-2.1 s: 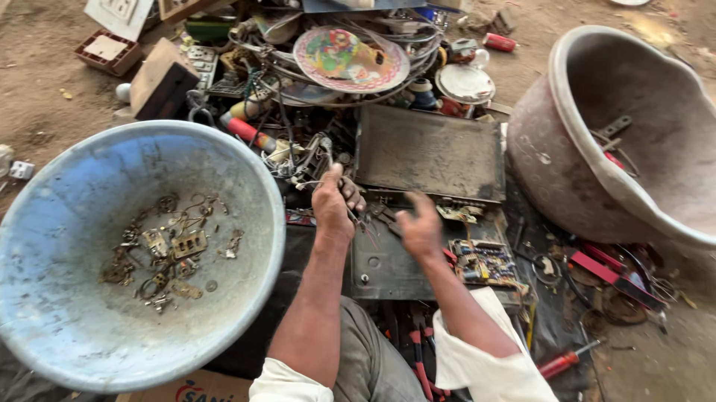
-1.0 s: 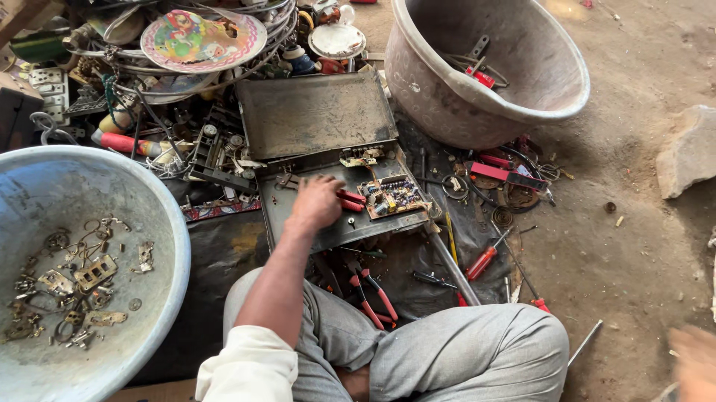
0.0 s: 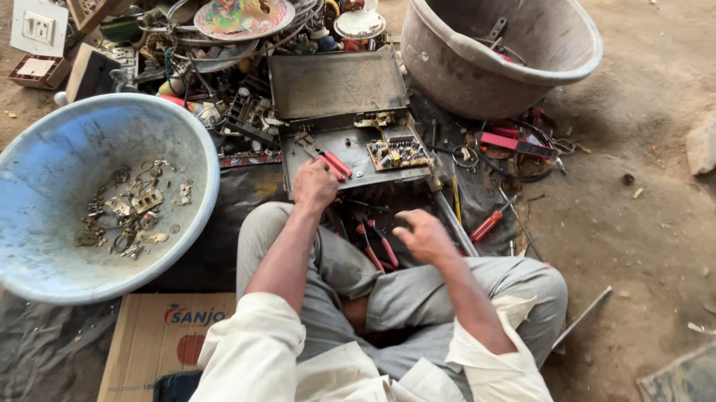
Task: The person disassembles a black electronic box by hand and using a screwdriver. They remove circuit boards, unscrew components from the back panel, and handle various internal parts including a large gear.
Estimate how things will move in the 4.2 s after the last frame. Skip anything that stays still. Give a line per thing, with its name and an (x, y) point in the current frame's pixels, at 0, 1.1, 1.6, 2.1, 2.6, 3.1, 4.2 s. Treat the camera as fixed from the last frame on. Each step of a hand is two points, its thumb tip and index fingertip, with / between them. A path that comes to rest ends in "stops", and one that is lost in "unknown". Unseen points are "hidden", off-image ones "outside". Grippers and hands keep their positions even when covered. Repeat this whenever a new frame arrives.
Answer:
left hand: (332, 163)/(330, 159) (331, 167)/(327, 160) (327, 192)/(335, 175) (307, 207)/(301, 205) (340, 203)/(348, 195) (345, 201)/(346, 198) (346, 187)/(347, 185)
right hand: (389, 227)/(393, 210) (423, 178)/(419, 159) (415, 175)/(432, 164) (400, 224)/(413, 216) (408, 230)/(421, 222) (405, 228)/(418, 219) (376, 192)/(377, 184)

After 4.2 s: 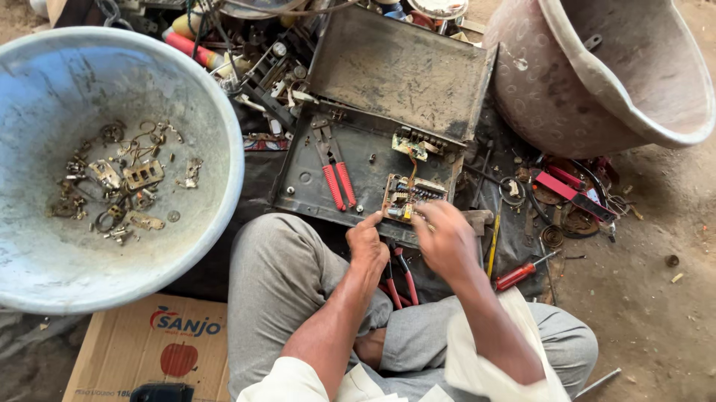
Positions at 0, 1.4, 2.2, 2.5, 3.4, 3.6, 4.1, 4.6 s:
right hand: (417, 219)/(419, 209) (389, 209)/(392, 203) (395, 204)/(391, 199) (398, 208)/(395, 202) (385, 207)/(397, 205) (387, 212)/(393, 205) (387, 207)/(394, 203) (383, 213)/(387, 207)

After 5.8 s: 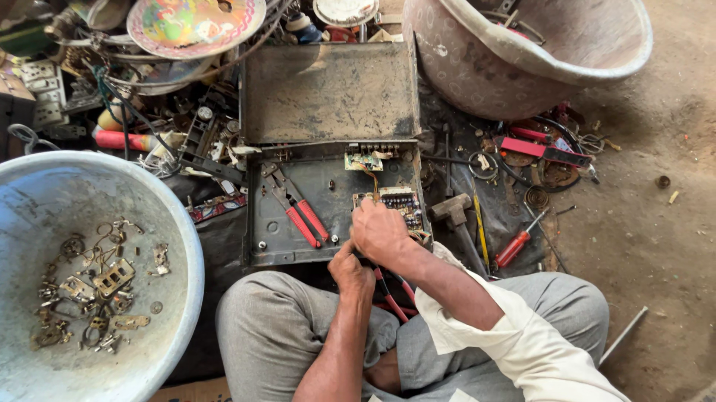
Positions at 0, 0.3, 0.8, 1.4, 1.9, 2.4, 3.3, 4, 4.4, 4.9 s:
black metal electronic box with hinged lid: (332, 154) (332, 153) (332, 153) (331, 153) (332, 153) (331, 152) (322, 167) (326, 164) stops
left hand: (354, 229)/(359, 223) (353, 228)/(358, 227) (355, 230)/(359, 229) (353, 228)/(359, 230) (357, 231)/(360, 224) (354, 234)/(359, 229) (393, 256)/(391, 253) (406, 258)/(401, 250) stops
right hand: (355, 231)/(361, 223) (356, 231)/(358, 223) (358, 231)/(361, 223) (356, 230)/(360, 224) (422, 221)/(427, 217) (420, 220)/(423, 218) (411, 243)/(415, 240) (413, 241)/(419, 240) (414, 241)/(417, 240) (418, 236)/(418, 232)

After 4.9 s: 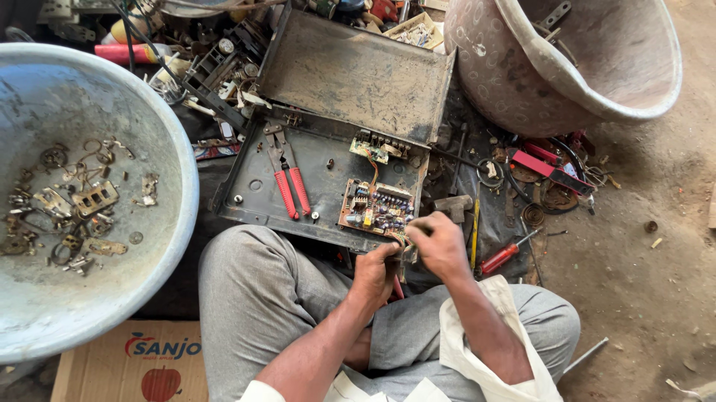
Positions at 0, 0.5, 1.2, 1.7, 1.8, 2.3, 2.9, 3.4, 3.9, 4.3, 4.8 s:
black metal electronic box with hinged lid: (339, 132) (339, 131) (343, 118) (344, 97) stops
red-handled wire stripper: (285, 171) (285, 171) (321, 131) hidden hidden hidden hidden hidden hidden hidden hidden
small green-handled screwdriver: hidden hidden (380, 226) (374, 234) (399, 233) (434, 169) stops
left hand: (395, 242)/(397, 240) (398, 268)/(409, 226) (419, 178)/(423, 167) (448, 144)/(439, 134) (447, 148)/(435, 138) (447, 142)/(431, 128) (447, 140)/(437, 128) (445, 141)/(436, 129) (443, 143)/(438, 135) stops
right hand: (414, 227)/(414, 224) (428, 231)/(405, 234) (412, 218)/(402, 215) (382, 248)/(387, 240) (394, 248)/(399, 239) (436, 177)/(427, 172) (432, 171)/(426, 167) stops

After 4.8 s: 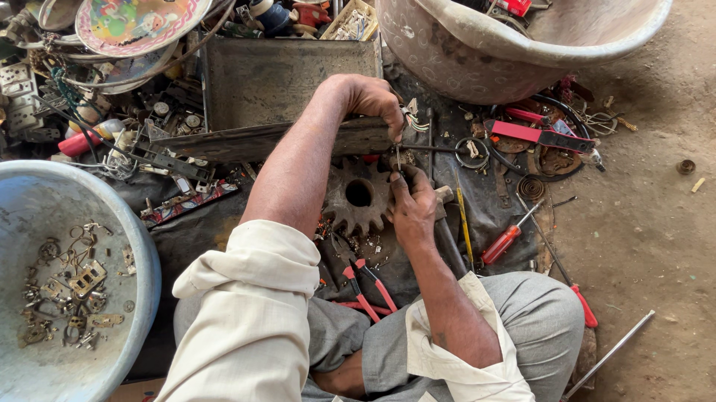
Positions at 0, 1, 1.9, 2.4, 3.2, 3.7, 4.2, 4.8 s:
small green-handled screwdriver: (398, 165) (405, 169) (401, 184) (405, 175) (400, 181) (401, 183) (405, 175) (404, 178)
right hand: (396, 173)/(393, 171) (402, 172)/(406, 177) (403, 174)/(398, 170) (395, 171)/(404, 173) (406, 173)/(398, 171) (398, 172)/(400, 173) (387, 175)/(400, 177) (397, 176)/(409, 174)

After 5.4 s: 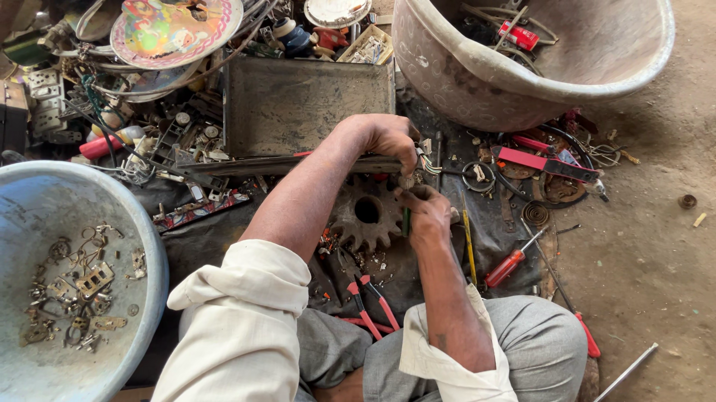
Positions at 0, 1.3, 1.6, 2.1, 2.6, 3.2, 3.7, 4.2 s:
right hand: (398, 192)/(404, 192) (394, 183)/(399, 178) (416, 173)/(411, 175) stops

